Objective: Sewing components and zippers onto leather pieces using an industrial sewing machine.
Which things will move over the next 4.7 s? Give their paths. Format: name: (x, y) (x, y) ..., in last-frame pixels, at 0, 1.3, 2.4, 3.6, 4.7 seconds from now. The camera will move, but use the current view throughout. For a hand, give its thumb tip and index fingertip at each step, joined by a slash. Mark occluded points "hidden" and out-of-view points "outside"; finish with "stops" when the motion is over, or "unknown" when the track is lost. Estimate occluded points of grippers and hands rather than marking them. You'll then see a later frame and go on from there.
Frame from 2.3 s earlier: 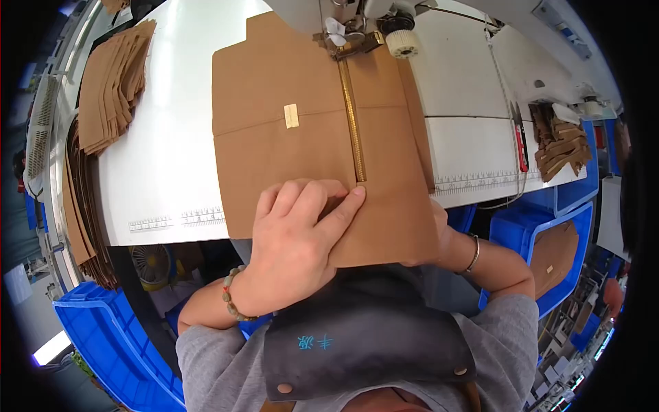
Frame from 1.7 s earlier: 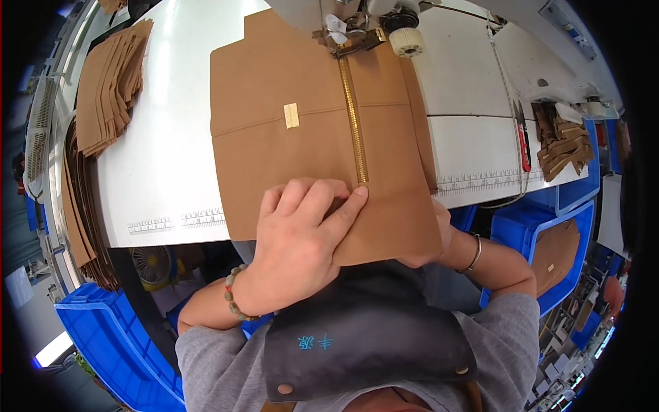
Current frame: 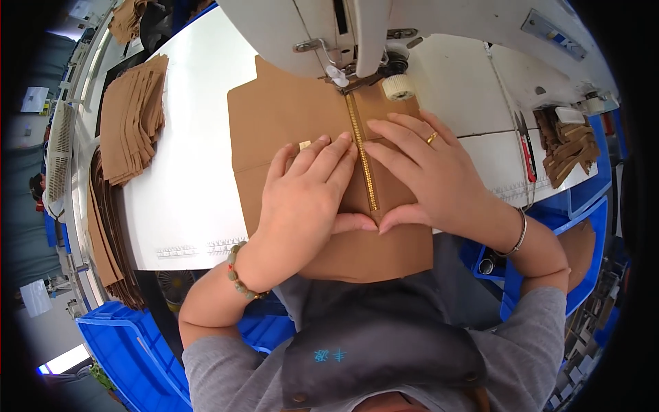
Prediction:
brown leather panel with gold zipper: (329, 165) (327, 129) (322, 106) (307, 85) (306, 83)
left hand: (364, 223)/(350, 147) (352, 186)/(339, 130) (352, 154)/(342, 107) (360, 161)/(350, 111) (358, 149)/(348, 99)
right hand: (385, 221)/(381, 168) (382, 187)/(376, 144) (375, 160)/(367, 119) (387, 129)/(375, 102) (372, 150)/(363, 106)

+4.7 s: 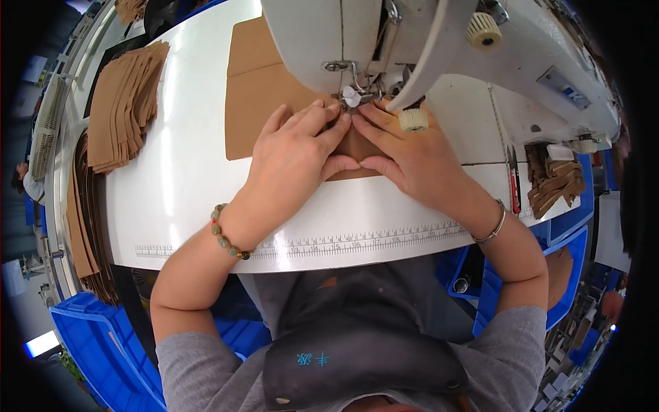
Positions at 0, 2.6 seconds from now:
right hand: (364, 167)/(360, 123) (608, 139)/(605, 130)

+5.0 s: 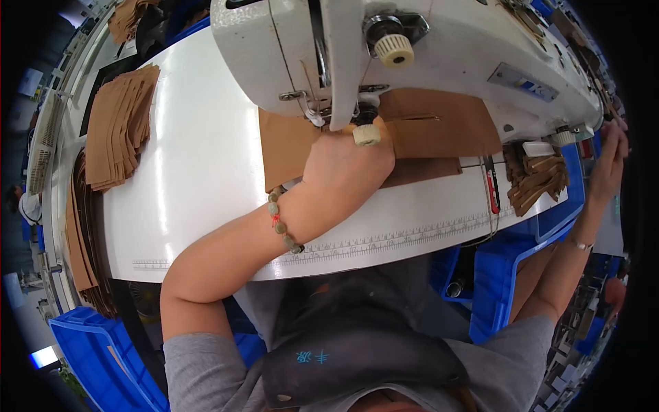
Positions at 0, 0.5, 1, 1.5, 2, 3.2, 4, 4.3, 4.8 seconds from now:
brown leather panel with gold zipper: (396, 134) (406, 142) (378, 121) (364, 135) (360, 125) (355, 141) (358, 134) (355, 131) (354, 128)
left hand: (352, 150)/(366, 122) (352, 176)/(373, 141) (306, 153)/(328, 144) (307, 234)/(312, 221) (307, 115)/(306, 94) (302, 176)/(306, 147) (328, 171)/(328, 141) (332, 168)/(331, 138) (334, 165)/(330, 137)
right hand: (596, 140)/(589, 132) (421, 151)/(419, 134) (420, 198)/(413, 168) (368, 174)/(355, 150) (361, 159)/(351, 144) (350, 211)/(344, 151) (574, 126)/(565, 104) unknown

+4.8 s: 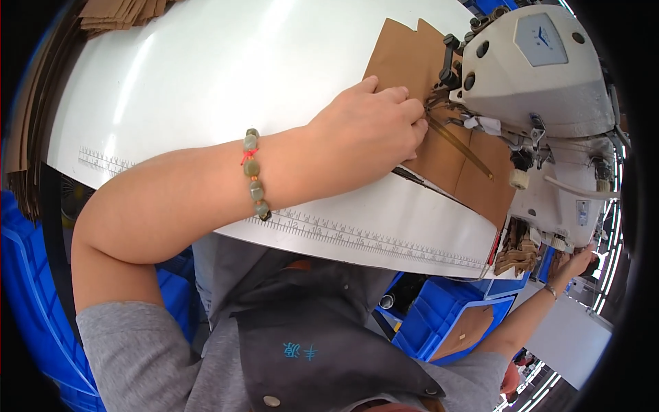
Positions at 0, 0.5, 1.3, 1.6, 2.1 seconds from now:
brown leather panel with gold zipper: (443, 132) (441, 130) (459, 154) (454, 147) (450, 144)
left hand: (398, 149)/(412, 122) (397, 149)/(409, 123) (364, 148)/(393, 131) (375, 140)/(399, 122) (381, 142)/(404, 124)
right hand: (583, 242)/(584, 237) (573, 242)/(574, 236) (514, 223)/(518, 219) (413, 153)/(425, 131) (411, 149)/(421, 129)

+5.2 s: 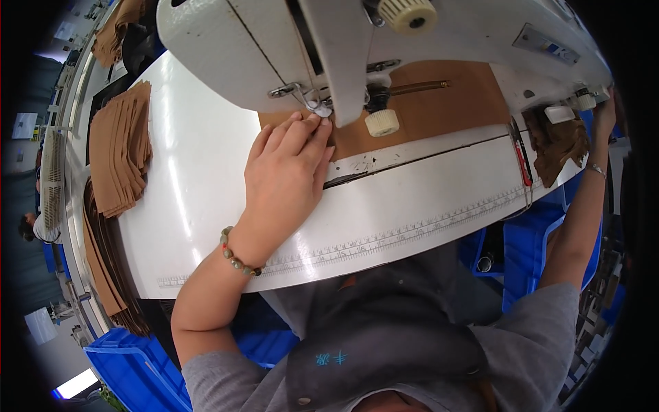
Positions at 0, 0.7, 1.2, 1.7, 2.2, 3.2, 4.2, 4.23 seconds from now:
brown leather panel with gold zipper: (389, 105) (397, 109) (385, 192) stops
left hand: (319, 147)/(321, 126) (420, 141)/(419, 98) (358, 230)/(368, 209) (334, 181)/(325, 132) (348, 199)/(331, 135) (353, 198)/(340, 135) (355, 192)/(338, 130) (355, 191)/(339, 129)

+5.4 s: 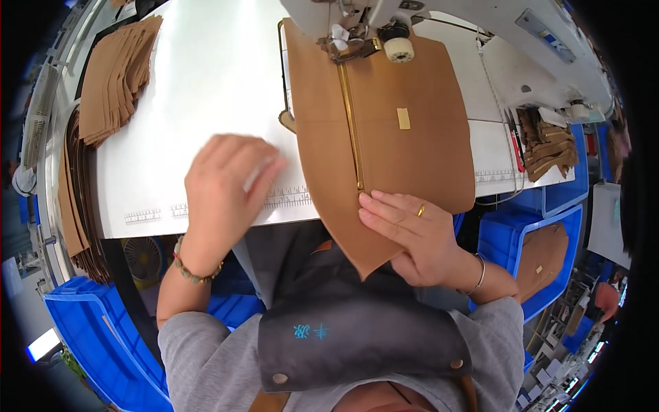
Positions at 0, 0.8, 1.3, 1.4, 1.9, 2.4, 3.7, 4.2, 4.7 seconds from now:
brown leather panel with gold zipper: (383, 134) (383, 131) (394, 134) (397, 134) (405, 128) (401, 127) (376, 138) (372, 143) (378, 144)
left hand: (277, 169)/(276, 146) (333, 214)/(341, 198) (355, 216)/(356, 196) (358, 213)/(354, 196) (363, 217)/(355, 202) (351, 221)/(351, 201) (300, 181)/(310, 154) (336, 200)/(334, 133) (344, 206)/(345, 137)
right hand: (385, 247)/(363, 212) (406, 231)/(375, 210) (493, 137)/(485, 112) (500, 133)/(487, 107) (441, 155)/(423, 136) (443, 92)/(432, 70) (351, 238)/(347, 196) (366, 205)/(362, 149) (371, 206)/(362, 138)

